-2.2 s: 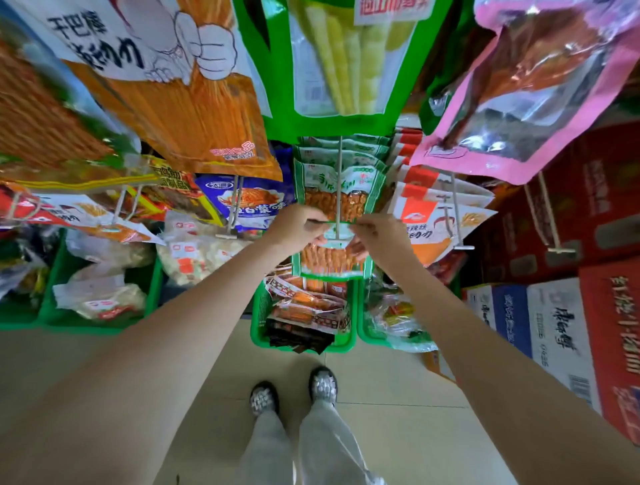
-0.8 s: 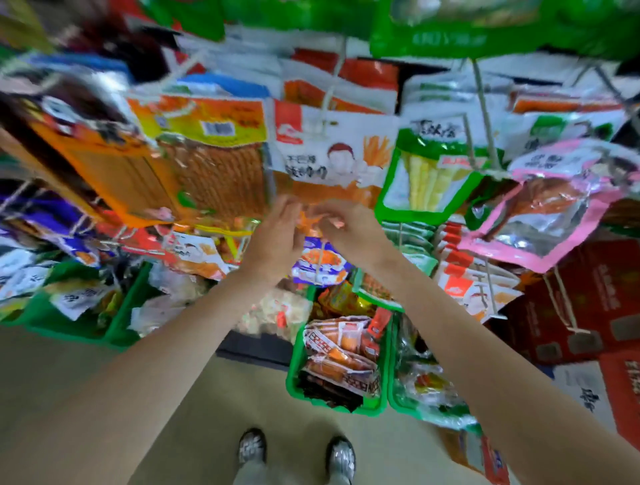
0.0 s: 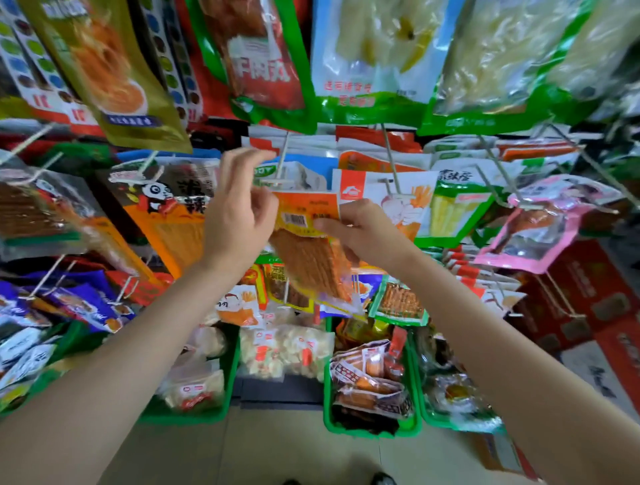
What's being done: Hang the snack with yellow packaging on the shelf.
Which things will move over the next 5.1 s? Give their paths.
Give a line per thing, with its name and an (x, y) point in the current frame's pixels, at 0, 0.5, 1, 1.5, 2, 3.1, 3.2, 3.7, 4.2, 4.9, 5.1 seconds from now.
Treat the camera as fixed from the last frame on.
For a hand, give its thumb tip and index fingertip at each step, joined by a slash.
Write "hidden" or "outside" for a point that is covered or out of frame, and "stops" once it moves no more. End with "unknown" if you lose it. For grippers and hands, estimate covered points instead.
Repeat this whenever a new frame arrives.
yellow-topped packet of spicy sticks: (312, 245) (412, 316) (525, 353) (538, 353) (506, 365) (477, 313) (470, 312) (435, 329) (310, 382) (363, 339) (372, 330)
left hand: (266, 182)/(276, 158) (404, 297)/(406, 298) (572, 321)/(568, 324) (571, 319)/(556, 312) (525, 333)/(519, 339) (522, 285)/(514, 297) (525, 287)/(518, 298) (455, 291)/(445, 302) (327, 353)/(314, 356) (360, 298)/(355, 306) (345, 301)/(342, 297)
right hand: (318, 221)/(337, 241) (444, 305)/(476, 318) (578, 331)/(562, 327) (595, 324)/(587, 327) (546, 335)/(545, 340) (541, 288)/(533, 291) (540, 279)/(529, 279) (468, 289)/(475, 296) (347, 362)/(347, 362) (382, 307)/(375, 306) (381, 303)/(379, 304)

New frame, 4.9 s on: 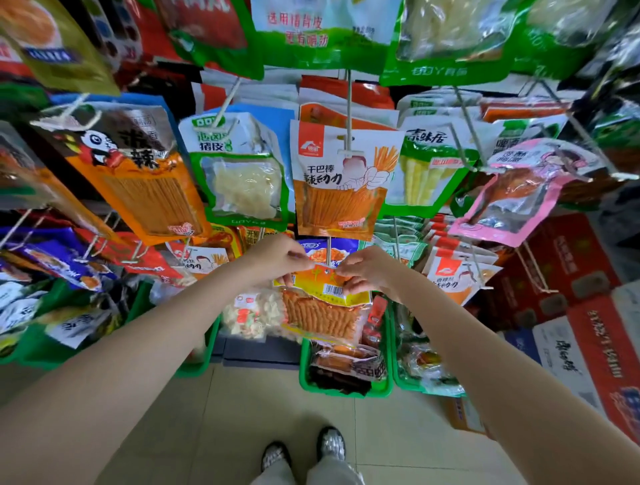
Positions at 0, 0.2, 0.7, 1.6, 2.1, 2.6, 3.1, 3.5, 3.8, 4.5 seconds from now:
yellow-topped packet of spicy sticks: (323, 305) (333, 297) (297, 323) (147, 287) (168, 258) (240, 190) (236, 198) (249, 184) (234, 175) (234, 175)
orange and white snack packet: (342, 180) (342, 180) (342, 180) (342, 180) (342, 180) (342, 180) (342, 180) (342, 180) (335, 183) (350, 350)
left hand: (316, 264)/(309, 272) (301, 267)/(299, 262) (289, 307)/(287, 306) (87, 253)/(69, 254) (135, 215)/(137, 213) (209, 130)/(215, 132) (203, 129)/(206, 130) (220, 156)/(215, 127) (260, 189)/(257, 177) (336, 302)/(342, 291)
right hand: (339, 274)/(334, 272) (338, 270)/(336, 270) (341, 312)/(334, 307) (139, 257)/(138, 266) (161, 218)/(161, 233) (242, 142)/(239, 150) (226, 144)/(221, 154) (363, 200)/(352, 185) (366, 160)/(363, 129) (364, 304)/(364, 308)

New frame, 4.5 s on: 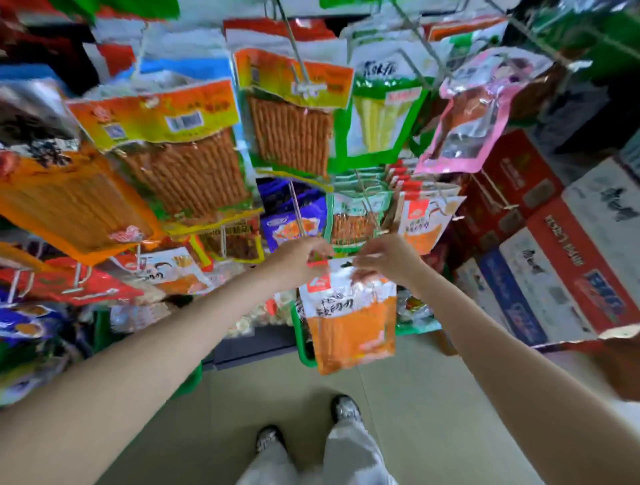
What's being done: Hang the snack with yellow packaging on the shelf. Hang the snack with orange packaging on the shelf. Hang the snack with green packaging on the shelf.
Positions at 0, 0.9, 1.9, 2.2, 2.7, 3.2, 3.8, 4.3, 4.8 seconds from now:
orange and white snack packet: (350, 312) (442, 254) (439, 229) stops
yellow-topped packet of spicy sticks: (292, 115) (292, 115) (292, 115) (287, 113) (384, 205) (329, 235) (215, 191) (194, 157) (173, 157)
green bamboo shoot packet: hidden hidden hidden hidden (305, 98) (305, 98) (305, 98) (305, 98) (295, 107)
left hand: (326, 267)/(329, 255) (430, 226)/(430, 229) (355, 185)/(355, 169) (279, 159)/(286, 133) (311, 153)/(313, 141) (295, 228)/(294, 229) (176, 149)/(177, 144) (125, 98)/(113, 75) (247, 129)/(255, 115)
right hand: (355, 261)/(356, 265) (452, 233)/(452, 233) (374, 161)/(369, 154) (328, 108)/(331, 119) (380, 120)/(382, 139) (348, 218)/(351, 231) (225, 149)/(228, 154) (231, 110)/(226, 114) (330, 68)/(329, 52)

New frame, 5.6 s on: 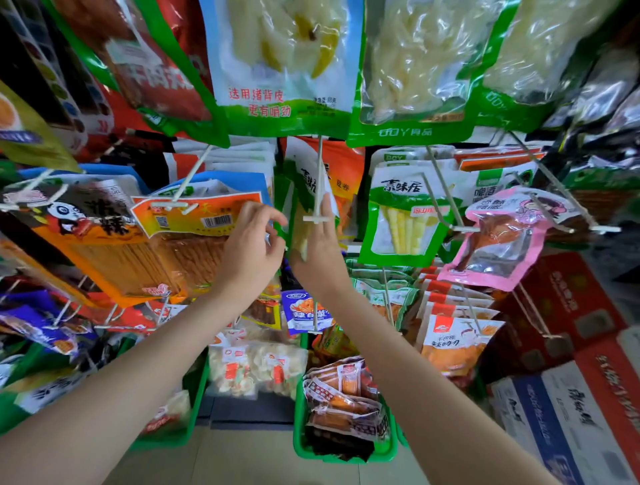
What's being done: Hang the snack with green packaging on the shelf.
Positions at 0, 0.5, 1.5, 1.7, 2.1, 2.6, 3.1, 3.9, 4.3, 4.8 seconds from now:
green bamboo shoot packet: (310, 200) (328, 230) (294, 320) (316, 337) (314, 315) (430, 316) (448, 284) (444, 210) stops
green bamboo shoot packet: hidden hidden (324, 197) (324, 197) (324, 197) (324, 197) (324, 197) (324, 197) (323, 224) (421, 306)
left hand: (272, 235)/(284, 224) (285, 227)/(296, 214) (287, 280)/(277, 287) (287, 251)/(274, 260) (305, 251)/(285, 259) (417, 253)/(412, 259) (432, 216)/(433, 221) (328, 247)/(340, 216) (281, 254)/(300, 234) (381, 261)/(376, 216)
right hand: (297, 249)/(310, 203) (343, 202)/(337, 207) (327, 287)/(320, 281) (311, 250)/(321, 260) (314, 252)/(315, 251) (442, 258)/(437, 253) (461, 218)/(459, 211) (364, 222)/(374, 194) (337, 196)/(336, 197) (455, 246)/(461, 246)

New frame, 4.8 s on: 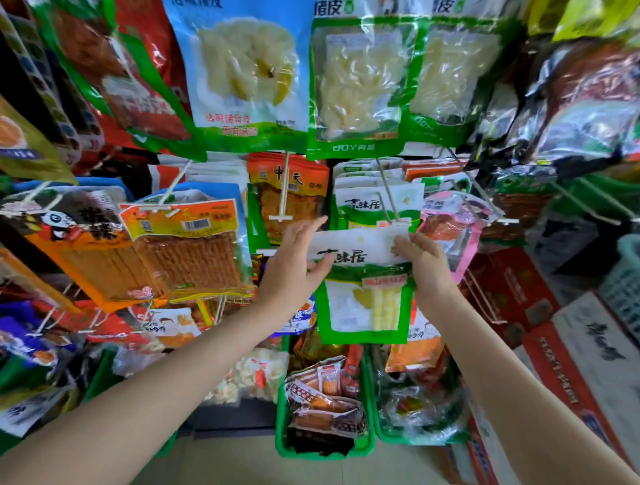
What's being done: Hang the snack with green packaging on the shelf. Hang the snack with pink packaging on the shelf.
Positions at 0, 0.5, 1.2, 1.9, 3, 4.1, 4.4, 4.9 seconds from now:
green bamboo shoot packet: (362, 283) (388, 274) (391, 261) (376, 232) (395, 234) stops
pink duck leg packet: (452, 230) (452, 230) (452, 230) (452, 230) outside outside stops
left hand: (334, 252)/(329, 215) (360, 223)/(357, 217) (361, 221)/(361, 225) (355, 209)/(352, 191) outside (605, 207)/(601, 207) (526, 241)/(514, 249) (511, 231)/(503, 237)
right hand: (396, 238)/(398, 238) (425, 224)/(416, 226) (425, 219)/(419, 233) (487, 225)/(505, 202) outside (639, 179)/(639, 167) (499, 211)/(496, 192) (451, 204)/(460, 189)

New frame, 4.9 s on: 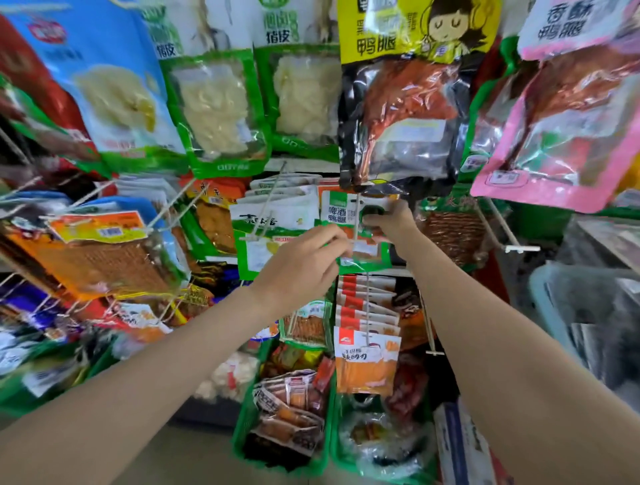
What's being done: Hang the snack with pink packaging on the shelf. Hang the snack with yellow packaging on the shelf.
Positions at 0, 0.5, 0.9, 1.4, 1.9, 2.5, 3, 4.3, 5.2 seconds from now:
yellow-topped packet of spicy sticks: (110, 253) (110, 253) (110, 253) (110, 253) (110, 253) (110, 253) (110, 253) (83, 253) (65, 241)
green and white duck leg packet: (357, 228) (368, 316) (579, 191) outside outside (560, 100) hidden hidden hidden
left hand: (333, 253)/(345, 258) (365, 242)/(375, 227) (548, 112)/(534, 108) outside (570, 52)/outside (205, 193)/(225, 168) (25, 297)/(45, 270) (28, 247)/(50, 222) outside
right hand: (357, 222)/(382, 207) (393, 276)/(397, 275) (631, 108)/outside outside outside (300, 139)/(271, 131) (169, 276)/(135, 287) (124, 221)/(134, 216) (5, 223)/(19, 229)

